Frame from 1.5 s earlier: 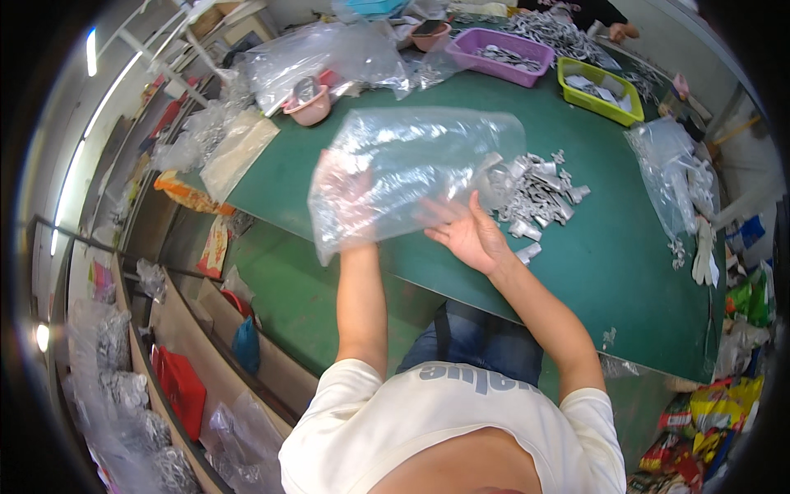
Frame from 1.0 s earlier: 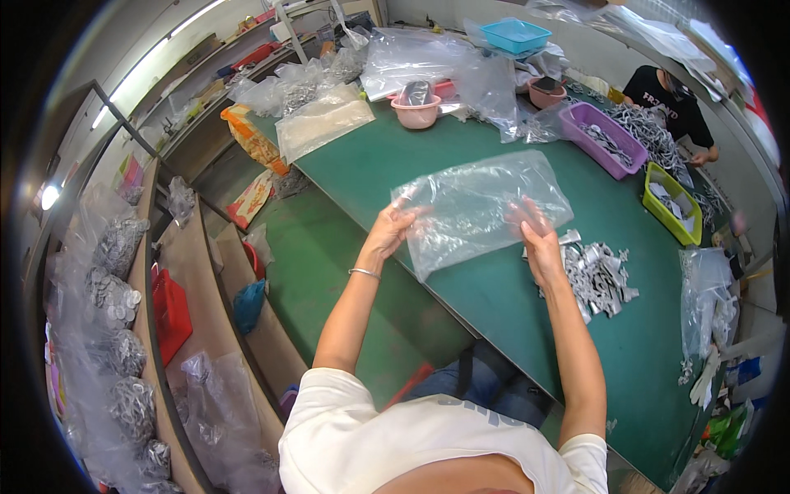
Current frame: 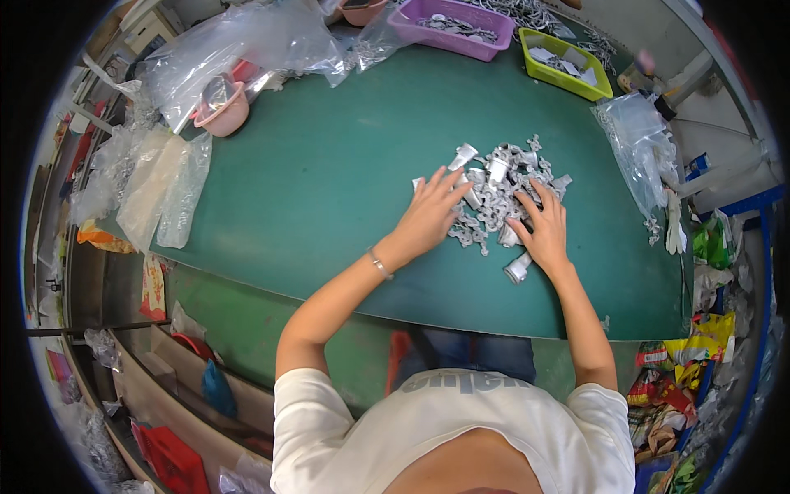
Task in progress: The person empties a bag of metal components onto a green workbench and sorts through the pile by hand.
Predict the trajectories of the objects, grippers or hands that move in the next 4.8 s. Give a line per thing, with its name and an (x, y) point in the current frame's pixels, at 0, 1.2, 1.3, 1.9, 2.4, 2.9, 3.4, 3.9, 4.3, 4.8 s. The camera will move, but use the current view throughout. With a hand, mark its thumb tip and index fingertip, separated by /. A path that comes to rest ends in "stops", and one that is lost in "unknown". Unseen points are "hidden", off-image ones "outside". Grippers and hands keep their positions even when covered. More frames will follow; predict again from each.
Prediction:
handful of small grey metal parts: (462, 225) (455, 249) (449, 252) (464, 247) (487, 264) (479, 266) (492, 273) (493, 279) stops
small grey metal casting: hidden hidden hidden (550, 239) (530, 261) (537, 276) (534, 265) (539, 272) (548, 280) (629, 253)
silver tapered metal tube: (468, 193) (423, 196) stops
left hand: (444, 210)/(463, 180) (459, 265)/(473, 250) (455, 263)/(466, 247) (465, 251)/(467, 224) (494, 278)/(487, 239) (491, 280)/(488, 248) (502, 286)/(496, 245) (504, 292)/(497, 250) (504, 295)/(499, 256) (498, 294)/(497, 260)
right hand: (513, 222)/(518, 192) (518, 244)/(515, 223) (529, 249)/(525, 229) (551, 245)/(540, 233) (511, 271)/(508, 258) (517, 271)/(514, 273) (538, 262)/(524, 272) (540, 273)/(531, 277) (547, 278)/(535, 280) (617, 245)/(615, 248)

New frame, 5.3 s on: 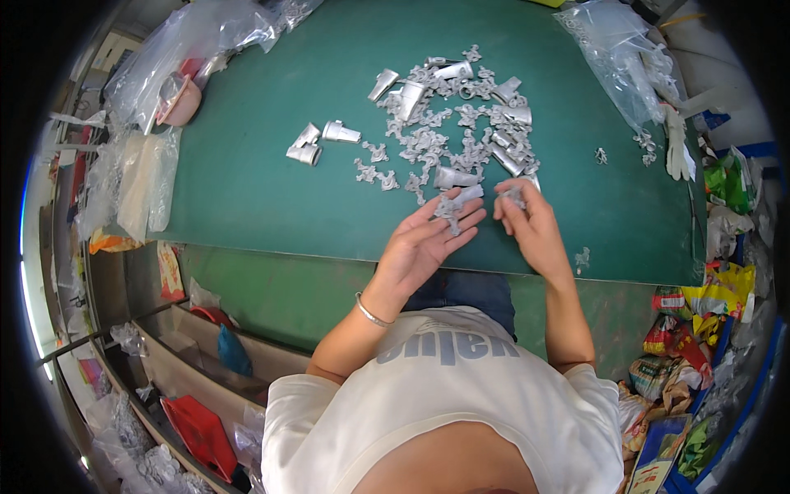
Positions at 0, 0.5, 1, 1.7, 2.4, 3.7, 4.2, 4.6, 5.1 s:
handful of small grey metal parts: (448, 212) (440, 213) (422, 229) (415, 221) (409, 235) (415, 200) (402, 214) (397, 220) (403, 223)
left hand: (446, 221)/(458, 191) (440, 228)/(451, 191) (424, 217)/(434, 201) (402, 236)/(430, 186) (405, 220)/(415, 206) (394, 190)/(412, 170) (390, 199)/(403, 180) (382, 199)/(400, 185) (379, 202)/(397, 190)
right hand: (510, 197)/(504, 189) (483, 216)/(481, 188) (476, 192)/(470, 169) (476, 196)/(477, 194) (481, 176)/(478, 160) (436, 184)/(435, 174) (434, 159)/(444, 135) (457, 146)/(467, 134) (421, 207)/(414, 187)

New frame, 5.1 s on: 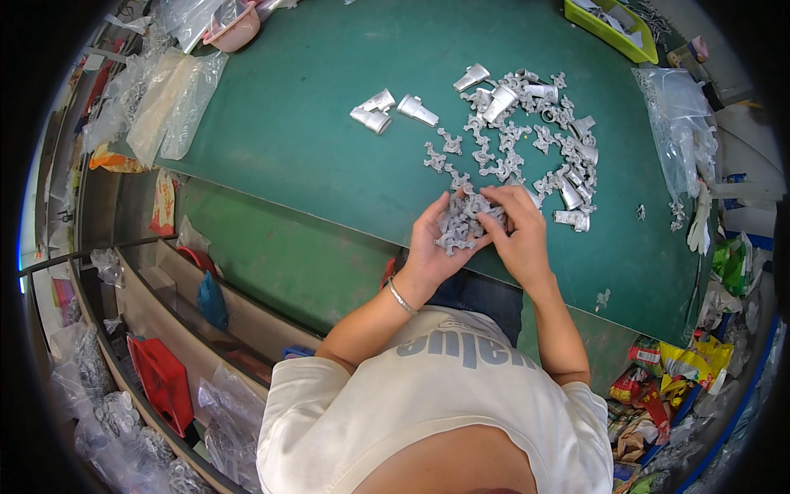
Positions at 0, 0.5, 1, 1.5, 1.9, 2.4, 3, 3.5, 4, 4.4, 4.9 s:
handful of small grey metal parts: (464, 222) (452, 223) (450, 233) (450, 244) (446, 253) (442, 262) (440, 268) (438, 268) (437, 270) (437, 268) (444, 274)
small grey metal casting: hidden (495, 197) (507, 213) (510, 227) (511, 249) (503, 269) (503, 271) (506, 276) (507, 278) (547, 259) (508, 257)
left hand: (443, 193)/(466, 187) (434, 190)/(464, 177) (422, 195)/(464, 177) (417, 203)/(463, 182) (412, 211)/(460, 187) (405, 220)/(459, 192) (401, 224)/(453, 196) (397, 227)/(448, 199) (398, 228)/(450, 199) (398, 225)/(455, 195) (413, 231)/(467, 202)
right hand: (489, 213)/(489, 190) (501, 209)/(500, 183) (504, 233)/(514, 195) (507, 246)/(520, 207) (515, 252)/(520, 235) (513, 275)/(514, 272) (514, 273)/(521, 255) (514, 277)/(523, 262) (517, 275)/(527, 263) (562, 245)/(557, 232) (509, 259)/(511, 241)

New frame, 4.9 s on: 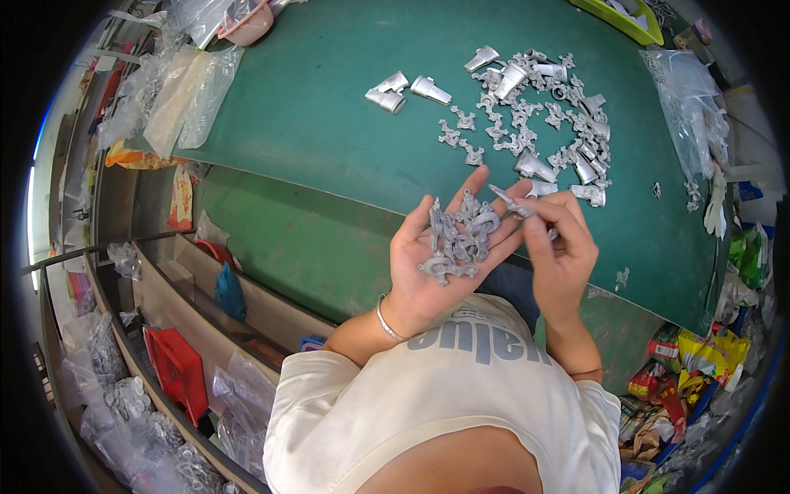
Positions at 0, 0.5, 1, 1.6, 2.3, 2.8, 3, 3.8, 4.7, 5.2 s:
handful of small grey metal parts: (458, 236) (458, 237) (451, 224) (479, 222) (483, 233) (476, 231) (475, 232) (460, 236) (459, 238) (463, 248)
small grey metal casting: (521, 210) (532, 215) (586, 183) (645, 138) stops
small grey metal casting: hidden hidden hidden hidden hidden hidden hidden hidden (487, 229) (525, 216)
left hand: (426, 191)/(479, 165) (428, 192)/(481, 167) (431, 188)/(465, 165) (462, 183)/(496, 168) (465, 189)/(512, 173) (455, 183)/(508, 161) (456, 184)/(516, 166) (433, 180)/(498, 159) (431, 183)/(489, 160) (455, 195)/(478, 179)
right hand: (524, 220)/(525, 202) (544, 207)/(530, 204) (581, 190)/(589, 156) (575, 195)/(566, 175) (511, 230)/(518, 199) (585, 192)/(573, 195) (566, 200)/(562, 190) (565, 192)/(534, 174) (492, 234)/(497, 217) (536, 203)/(536, 201)

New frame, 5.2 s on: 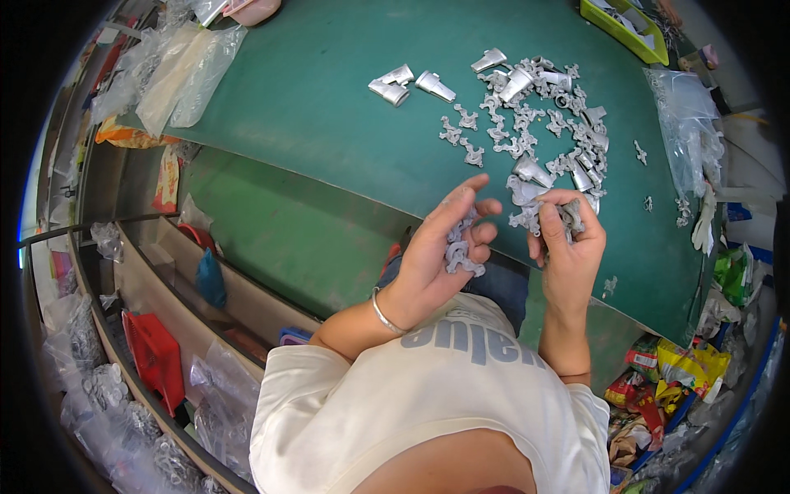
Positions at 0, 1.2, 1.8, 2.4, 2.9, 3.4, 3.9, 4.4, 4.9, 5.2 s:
handful of small grey metal parts: (462, 246) (464, 239) (462, 254) (466, 254) (474, 251) (504, 255) (506, 232) (521, 236) stops
small grey metal casting: (527, 219) (521, 233) (518, 238) (518, 234) (522, 233) (550, 254) (652, 174) (644, 169) stops
left hand: (458, 192)/(481, 179) (492, 233)/(500, 234) (491, 228)/(504, 255) (482, 216)/(503, 247) (485, 211)/(501, 242) (527, 234)/(524, 254) (512, 196)/(536, 203) (517, 203)/(548, 199) (517, 198)/(542, 202) (516, 198)/(542, 202)
right hand: (540, 206)/(539, 204) (537, 219)/(529, 220) (534, 215)/(525, 224) (540, 212)/(526, 221) (536, 215)/(527, 222) (539, 251)/(548, 249) (643, 169)/(646, 172) (548, 223)/(550, 205) (552, 208)/(553, 209) (551, 207)/(554, 203)

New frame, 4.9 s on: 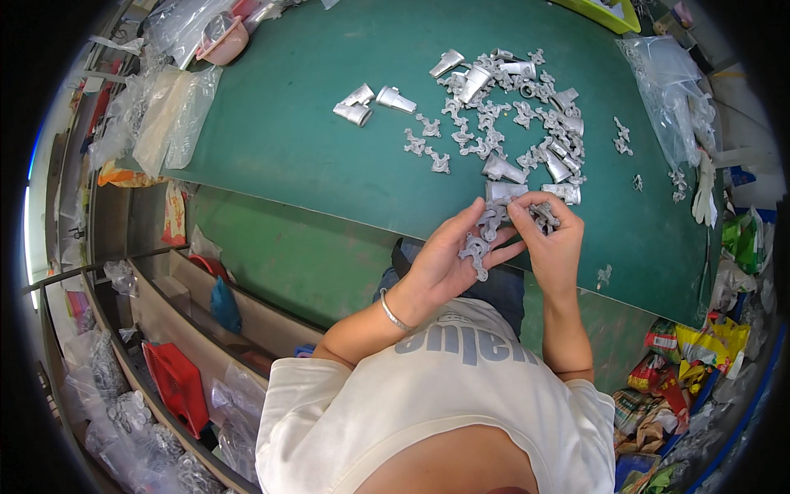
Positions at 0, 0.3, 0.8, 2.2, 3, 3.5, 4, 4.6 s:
handful of small grey metal parts: (483, 240) (482, 241) (464, 229) (509, 238) (484, 235) (485, 242) (484, 254) (488, 247)
small grey metal casting: hidden hidden hidden hidden hidden (479, 220) (447, 208) (428, 196)
left hand: (478, 201)/(509, 200) (474, 202)/(506, 202) (448, 193)/(490, 177) (423, 196)/(455, 157) (450, 229)/(450, 176) (457, 242)/(455, 227) (420, 224)/(417, 214) (398, 212)/(402, 202)
right hand: (516, 207)/(518, 207) (516, 206)/(519, 200) (549, 203)/(533, 192) (517, 216)/(490, 202) (499, 217)/(474, 185) (501, 224)/(468, 189) (502, 231)/(466, 198) (506, 220)/(481, 212)

